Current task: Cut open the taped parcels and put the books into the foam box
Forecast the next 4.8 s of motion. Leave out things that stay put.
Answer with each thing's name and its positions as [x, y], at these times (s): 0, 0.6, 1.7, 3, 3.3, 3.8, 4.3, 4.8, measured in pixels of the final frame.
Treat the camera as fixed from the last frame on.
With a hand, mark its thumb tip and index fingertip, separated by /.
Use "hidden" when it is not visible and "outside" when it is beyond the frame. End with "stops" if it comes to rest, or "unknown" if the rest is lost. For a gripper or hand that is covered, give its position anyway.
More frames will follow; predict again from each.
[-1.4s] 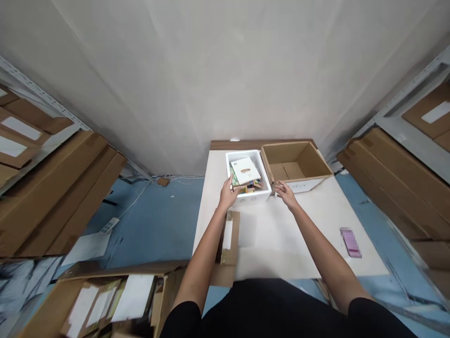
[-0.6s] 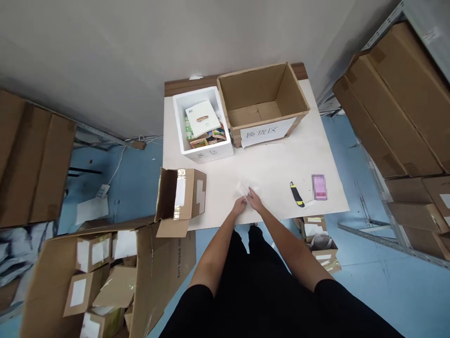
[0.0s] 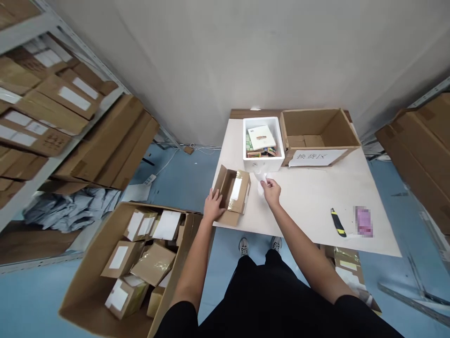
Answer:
small opened cardboard box: [233, 192] [243, 192] [364, 226] hidden hidden hidden hidden hidden
translucent white packing wrap: [262, 182] [232, 190] [374, 218] hidden hidden hidden hidden hidden
left hand: [225, 207]/[224, 192] [233, 213]/[232, 208] [339, 245]/[335, 243] outside [378, 251]/[389, 237] [216, 235]/[209, 222] [142, 287]/[128, 282] [166, 271]/[155, 266]
right hand: [262, 180]/[263, 180] [233, 202]/[234, 196] [359, 265]/[357, 260] outside [396, 266]/[421, 251] [230, 230]/[221, 217] [150, 260]/[132, 254] [160, 250]/[149, 248]

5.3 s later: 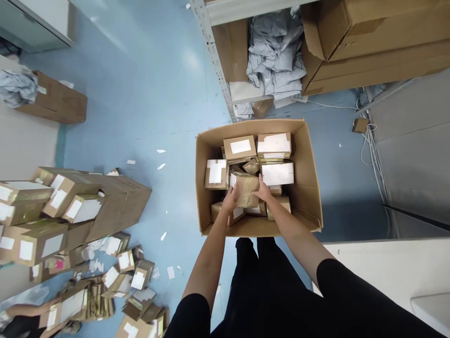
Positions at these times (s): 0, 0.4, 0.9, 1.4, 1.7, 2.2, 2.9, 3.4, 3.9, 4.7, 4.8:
cardboard parcel with yellowish tape: [247, 191] [245, 192] [246, 191] [372, 278] outside outside outside outside outside outside outside
left hand: [238, 201]/[237, 182] [242, 193]/[234, 174] [238, 208]/[230, 187] [321, 283]/[346, 274] outside outside outside outside outside outside outside
right hand: [253, 193]/[258, 175] [252, 193]/[255, 178] [262, 206]/[268, 184] [354, 299]/[400, 305] outside outside outside outside outside outside outside

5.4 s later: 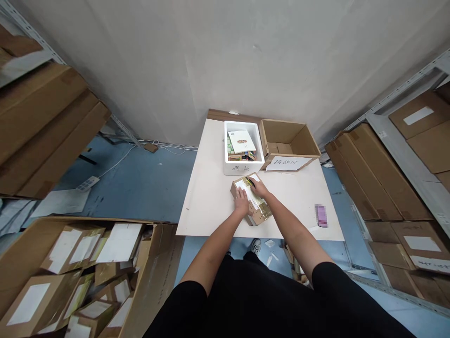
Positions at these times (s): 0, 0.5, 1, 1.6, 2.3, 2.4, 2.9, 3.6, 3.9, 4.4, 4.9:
cardboard parcel with yellowish tape: [252, 198] [252, 198] [253, 197] [257, 196] [261, 199] [261, 199] [261, 198] [262, 198] [265, 200] [272, 200] [264, 200]
black and yellow utility knife: [253, 183] [253, 185] [261, 202] [284, 212] [284, 195] [286, 202] [283, 206] [279, 204] [286, 187] [284, 202] [275, 180]
left hand: [253, 217]/[244, 190] [253, 217]/[244, 190] [253, 214]/[243, 189] [256, 213]/[246, 189] [271, 213]/[263, 199] [272, 213]/[268, 197] [271, 212]/[268, 197] [264, 197]/[259, 183] [263, 202]/[250, 191] [266, 219]/[275, 203] [278, 221]/[267, 199]
right hand: [252, 186]/[248, 177] [253, 189]/[249, 180] [263, 208]/[258, 196] [281, 214]/[283, 203] [286, 193]/[287, 185] [291, 197]/[288, 191] [286, 201]/[281, 196] [276, 208]/[283, 197] [279, 191]/[290, 182] [279, 208]/[288, 196] [276, 195]/[276, 177]

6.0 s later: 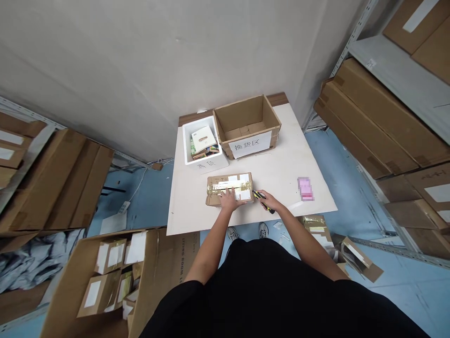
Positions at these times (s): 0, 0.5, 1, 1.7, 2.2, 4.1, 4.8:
cardboard parcel with yellowish tape: [230, 190] [230, 189] [238, 197] [210, 198] [204, 192] [211, 194] [223, 192]
black and yellow utility knife: [263, 200] [255, 185] [263, 188] [231, 201] [219, 196] [219, 195] [249, 190]
left hand: [246, 202]/[232, 187] [231, 188]/[223, 174] [237, 198]/[222, 191] [204, 203]/[201, 201] unknown
right hand: [257, 198]/[256, 191] [245, 192]/[257, 181] [258, 182]/[259, 185] [228, 193]/[229, 198] [214, 188]/[218, 190] [211, 196]/[214, 194] [241, 192]/[249, 189]

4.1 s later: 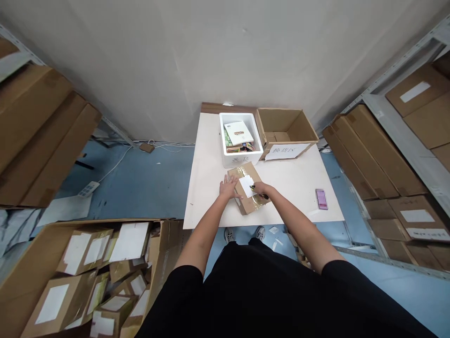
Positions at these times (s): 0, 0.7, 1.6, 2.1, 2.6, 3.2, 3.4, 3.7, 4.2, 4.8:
cardboard parcel with yellowish tape: [248, 188] [261, 188] [262, 187] [262, 188] [266, 189] [272, 190] [266, 187] stops
black and yellow utility knife: [258, 191] [284, 191] [286, 195] [291, 199] [284, 176] [283, 188] [278, 176] [273, 169] [290, 195] [289, 193]
left hand: [243, 199]/[238, 178] [264, 201]/[248, 188] [271, 199]/[263, 186] [268, 192]/[262, 182] [264, 194]/[252, 184] [259, 208]/[272, 193] [270, 211]/[269, 189] [277, 204]/[269, 187] [280, 200]/[273, 186] [280, 200]/[273, 186]
right hand: [249, 190]/[252, 188] [278, 191]/[284, 189] [287, 189]/[287, 192] [291, 193]/[291, 196] [279, 177]/[287, 176] [279, 194]/[285, 188] [275, 185]/[280, 175] [274, 175]/[277, 167] [293, 191]/[291, 192] [291, 190]/[289, 190]

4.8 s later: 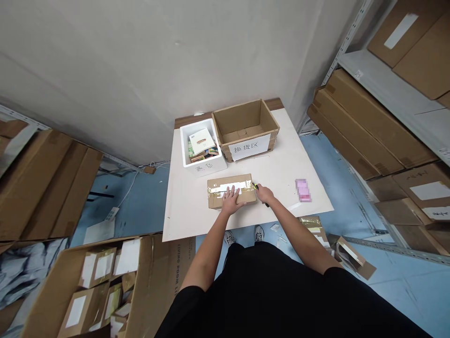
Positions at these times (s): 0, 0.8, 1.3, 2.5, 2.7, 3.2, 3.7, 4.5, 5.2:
cardboard parcel with yellowish tape: [231, 192] [231, 191] [230, 191] [207, 198] [205, 199] [205, 199] [208, 200] [214, 202] [205, 196]
black and yellow utility knife: [260, 192] [270, 200] [265, 195] stops
pink illustrated book: hidden hidden hidden [182, 202] [182, 202] [182, 202] [182, 202] [198, 201] [158, 198]
left hand: [245, 202]/[239, 188] [245, 203]/[239, 189] [242, 200]/[236, 189] [190, 198]/[193, 206] [185, 203]/[187, 200] [197, 210]/[204, 208] [199, 224]/[201, 223] [199, 224]/[202, 223] [194, 219]/[197, 218]
right hand: [256, 190]/[256, 189] [264, 196]/[266, 199] [272, 191]/[276, 188] [214, 185]/[223, 177] [207, 193]/[220, 179] [231, 191]/[242, 182] [208, 208]/[205, 193] [205, 215]/[207, 205] [208, 203]/[195, 186]

